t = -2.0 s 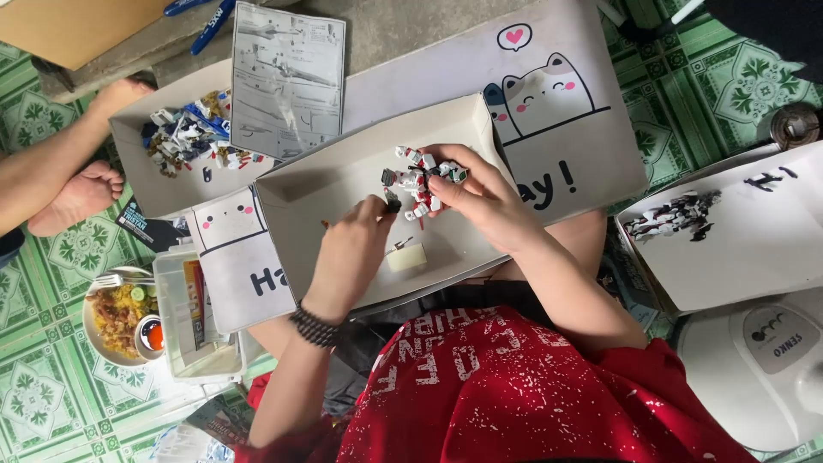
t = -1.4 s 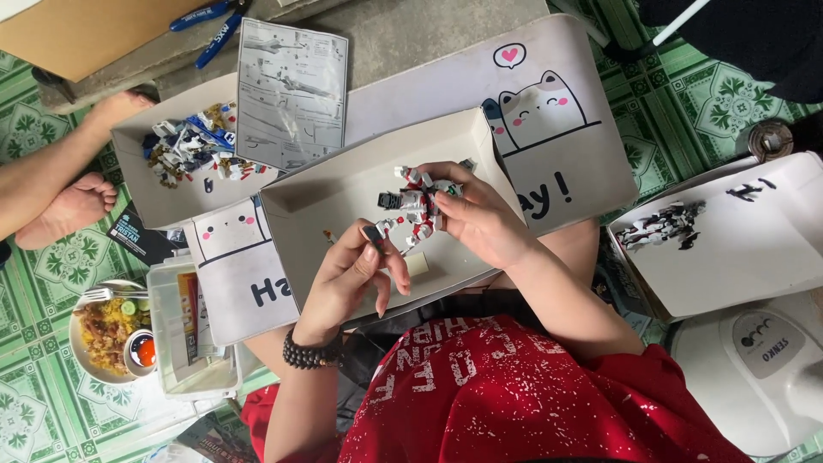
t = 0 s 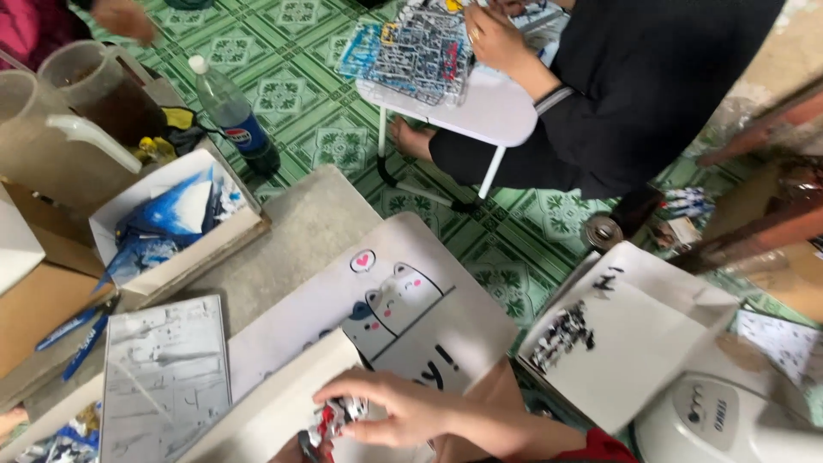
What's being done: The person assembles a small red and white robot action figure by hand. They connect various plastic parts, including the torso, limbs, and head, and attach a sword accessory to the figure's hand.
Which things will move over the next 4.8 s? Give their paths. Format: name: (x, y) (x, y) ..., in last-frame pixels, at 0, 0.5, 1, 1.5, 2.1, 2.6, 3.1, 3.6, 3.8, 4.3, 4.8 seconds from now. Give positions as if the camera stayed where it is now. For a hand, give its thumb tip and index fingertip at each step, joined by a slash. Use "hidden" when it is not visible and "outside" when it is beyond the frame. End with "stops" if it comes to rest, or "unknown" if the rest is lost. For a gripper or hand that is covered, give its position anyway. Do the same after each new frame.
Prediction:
red and white robot figure: (332, 424) (331, 400) (326, 406) (321, 397) (318, 404) (324, 403) (322, 414) stops
small dark robot foot piece: hidden hidden hidden (285, 430) (289, 429) (295, 431) (300, 438) (308, 449) (307, 452) (306, 447) (304, 437)
right hand: (353, 430)/(320, 399) (348, 412)/(319, 382) (349, 405)/(324, 370) (330, 420)/(310, 372) (328, 420)/(307, 382) (333, 412)/(319, 383) (326, 431)/(308, 398) (335, 431)/(311, 401) (333, 431)/(309, 403) (324, 438)/(301, 406) (332, 431)/(307, 390)

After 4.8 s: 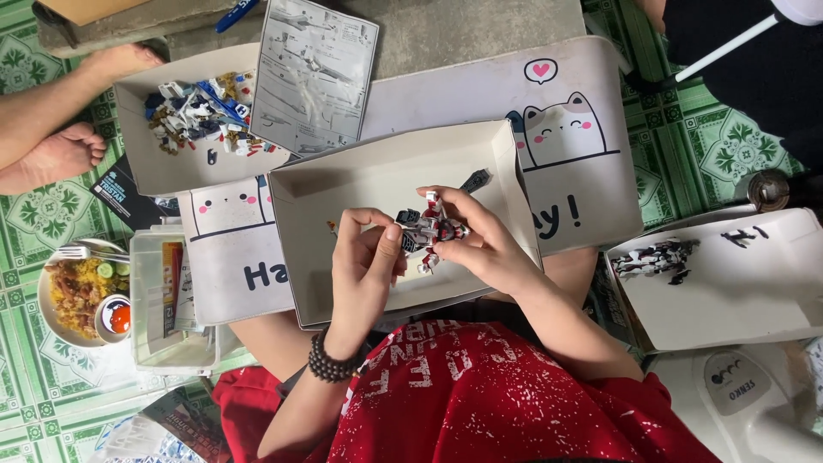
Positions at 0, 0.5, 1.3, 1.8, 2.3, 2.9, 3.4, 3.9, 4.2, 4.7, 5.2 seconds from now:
red and white robot figure: (431, 229) (430, 225) (428, 228) (428, 230) (427, 228) (427, 226) (441, 213) (466, 192) (463, 192) (454, 202) (461, 201)
small dark robot foot piece: (408, 240) (425, 222) (424, 223) (425, 224) (431, 227) (420, 221) (431, 200) (444, 188) (443, 192) (440, 210) (438, 215)
left hand: (394, 227)/(395, 231) (422, 245)/(417, 210) (425, 239)/(416, 212) (426, 241)/(414, 214) (424, 241)/(421, 217) (428, 236)/(412, 205) (430, 225)/(424, 183) (444, 210)/(442, 164) (440, 216)/(445, 170) (431, 220)/(437, 179) (436, 221)/(438, 193)
right hand: (434, 251)/(423, 198) (441, 249)/(422, 199) (433, 243)/(418, 204) (432, 244)/(420, 205) (430, 241)/(414, 206) (435, 241)/(421, 203) (445, 233)/(433, 190) (483, 201)/(460, 174) (483, 199)/(459, 173) (466, 221)/(455, 180) (471, 218)/(473, 167)

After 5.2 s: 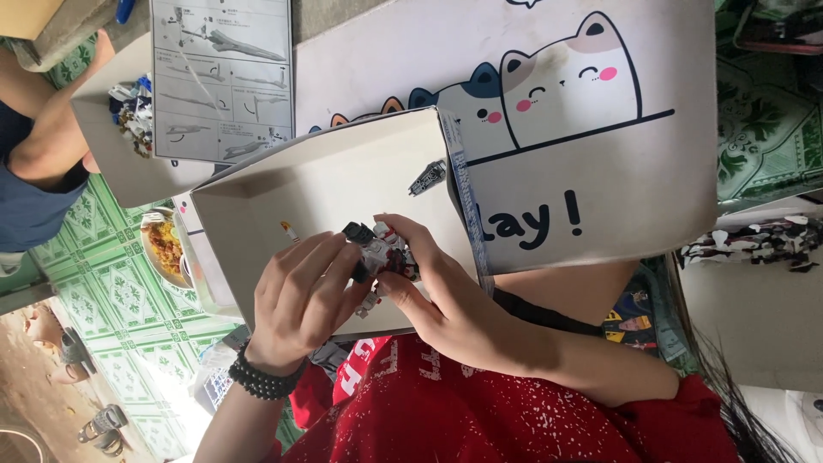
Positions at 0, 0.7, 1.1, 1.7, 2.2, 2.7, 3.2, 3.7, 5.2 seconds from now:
red and white robot figure: (382, 255) (388, 256) (387, 257) (390, 257) (392, 262) (388, 275) (395, 287) (390, 290) (368, 207)
left hand: (370, 265)/(349, 248) (368, 260)/(349, 245) (378, 266)/(357, 252) (367, 272)/(356, 253) (360, 272)/(354, 258) (377, 301)/(328, 249) (380, 301)/(368, 285) (395, 317)/(405, 296) (380, 255)/(377, 226)
right hand: (386, 286)/(377, 222) (392, 286)/(389, 226) (392, 288)/(390, 226) (394, 283)/(394, 226) (394, 288)/(390, 235) (403, 305)/(393, 252) (394, 326)/(393, 261) (384, 327)/(383, 268) (388, 234)/(382, 160)

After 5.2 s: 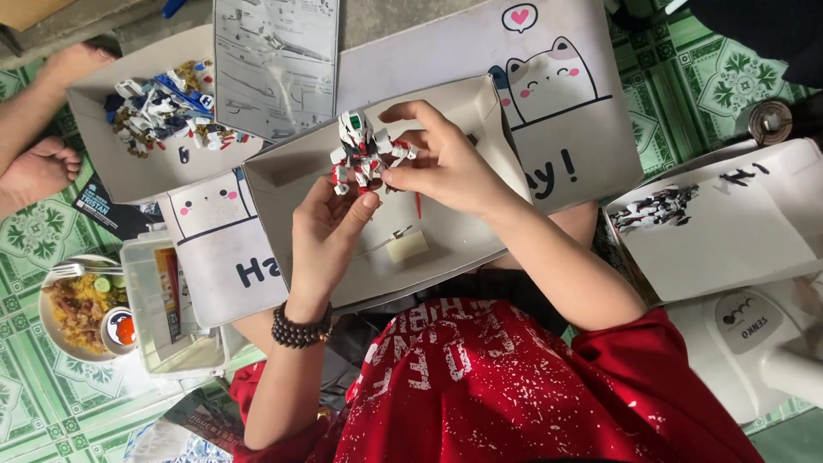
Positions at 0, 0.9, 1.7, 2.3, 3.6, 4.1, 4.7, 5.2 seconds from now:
red and white robot figure: (364, 154) (343, 141) (355, 151) (366, 156) (439, 141) (442, 154) (416, 182) (413, 181)
left hand: (375, 195)/(363, 183) (355, 193)/(287, 120) (375, 178)/(319, 113) (377, 199)/(323, 119) (335, 223)/(337, 181) (378, 190)/(376, 175) (374, 197)/(376, 180) (369, 186)/(380, 174)
right hand: (383, 175)/(380, 111) (382, 171)/(369, 123) (392, 178)/(390, 144) (397, 183)/(411, 128) (438, 180)/(443, 131) (429, 201)/(453, 129) (429, 200)/(429, 145) (425, 193)/(418, 142)

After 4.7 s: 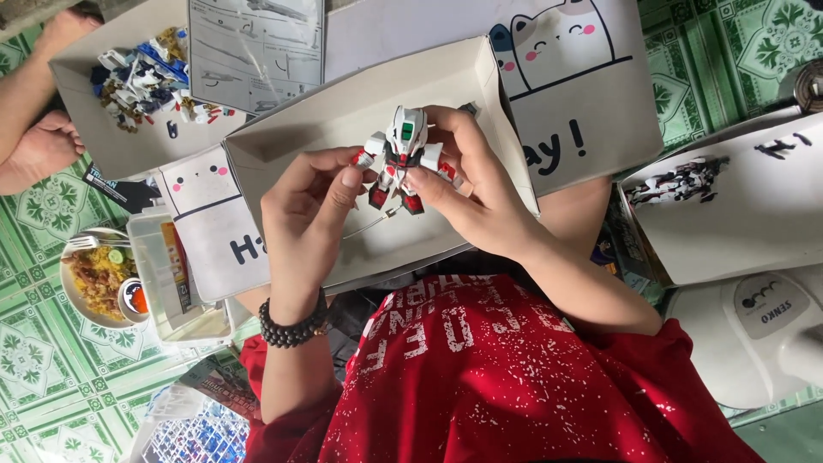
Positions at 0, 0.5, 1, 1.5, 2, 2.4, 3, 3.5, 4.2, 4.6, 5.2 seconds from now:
red and white robot figure: (401, 159) (397, 158) (396, 159) (399, 167) (406, 176) (409, 179) (424, 203) (422, 214) (420, 222) (416, 202) (432, 159)
left hand: (356, 177)/(359, 157) (349, 164)/(362, 151) (356, 161)/(362, 151) (377, 183)/(359, 153) (376, 199)/(368, 177) (383, 201)/(378, 179) (414, 249)/(383, 217) (414, 257)/(391, 204) (418, 280)/(395, 215) (400, 242)/(380, 223) (384, 234)/(377, 212)
right hand: (414, 180)/(413, 118) (410, 172)/(402, 114) (408, 170)/(395, 115) (407, 188)/(401, 122) (406, 203)/(405, 132) (413, 201)/(408, 138) (439, 228)/(407, 167) (434, 239)/(415, 177) (444, 254)/(413, 193) (424, 228)/(407, 172) (427, 166)/(439, 126)

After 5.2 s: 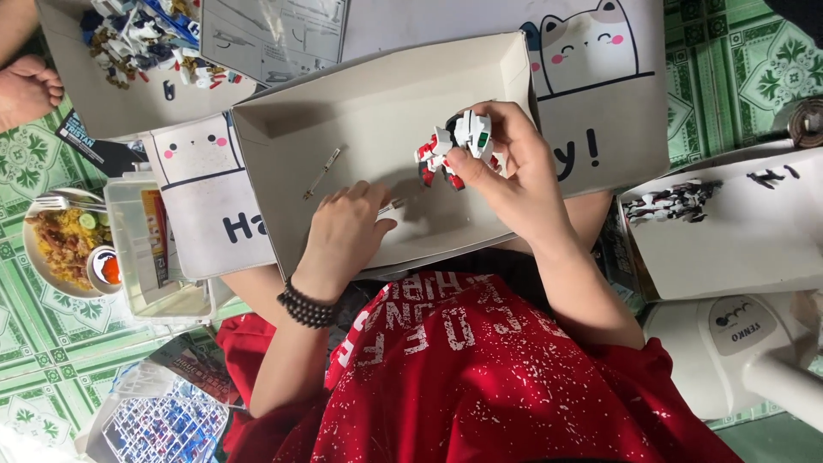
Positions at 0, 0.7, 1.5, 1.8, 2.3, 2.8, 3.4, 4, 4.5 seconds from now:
red and white robot figure: (457, 149) (498, 142) (469, 156) (451, 156) (442, 125) (425, 127) (423, 136) (414, 149) (414, 151)
red V-shaped antenna piece: (422, 163) (425, 161) (353, 143) (374, 172) (377, 141) (382, 124) (394, 130) (376, 119) (379, 115)
left hand: (391, 224)/(385, 201) (412, 183)/(409, 149) (352, 138)/(369, 134) (359, 152)/(383, 155) (370, 133)/(369, 98) (370, 121)/(386, 130) (372, 112)/(388, 135) (363, 102)/(362, 20) (368, 92)/outside
right hand: (451, 155)/(467, 116) (497, 137)/(508, 99) (444, 171)/(454, 131) (427, 172)/(440, 118) (417, 139)/(427, 84) (403, 156)/(401, 101) (394, 157)/(399, 102) (386, 169)/(388, 119) (388, 168)/(389, 124)

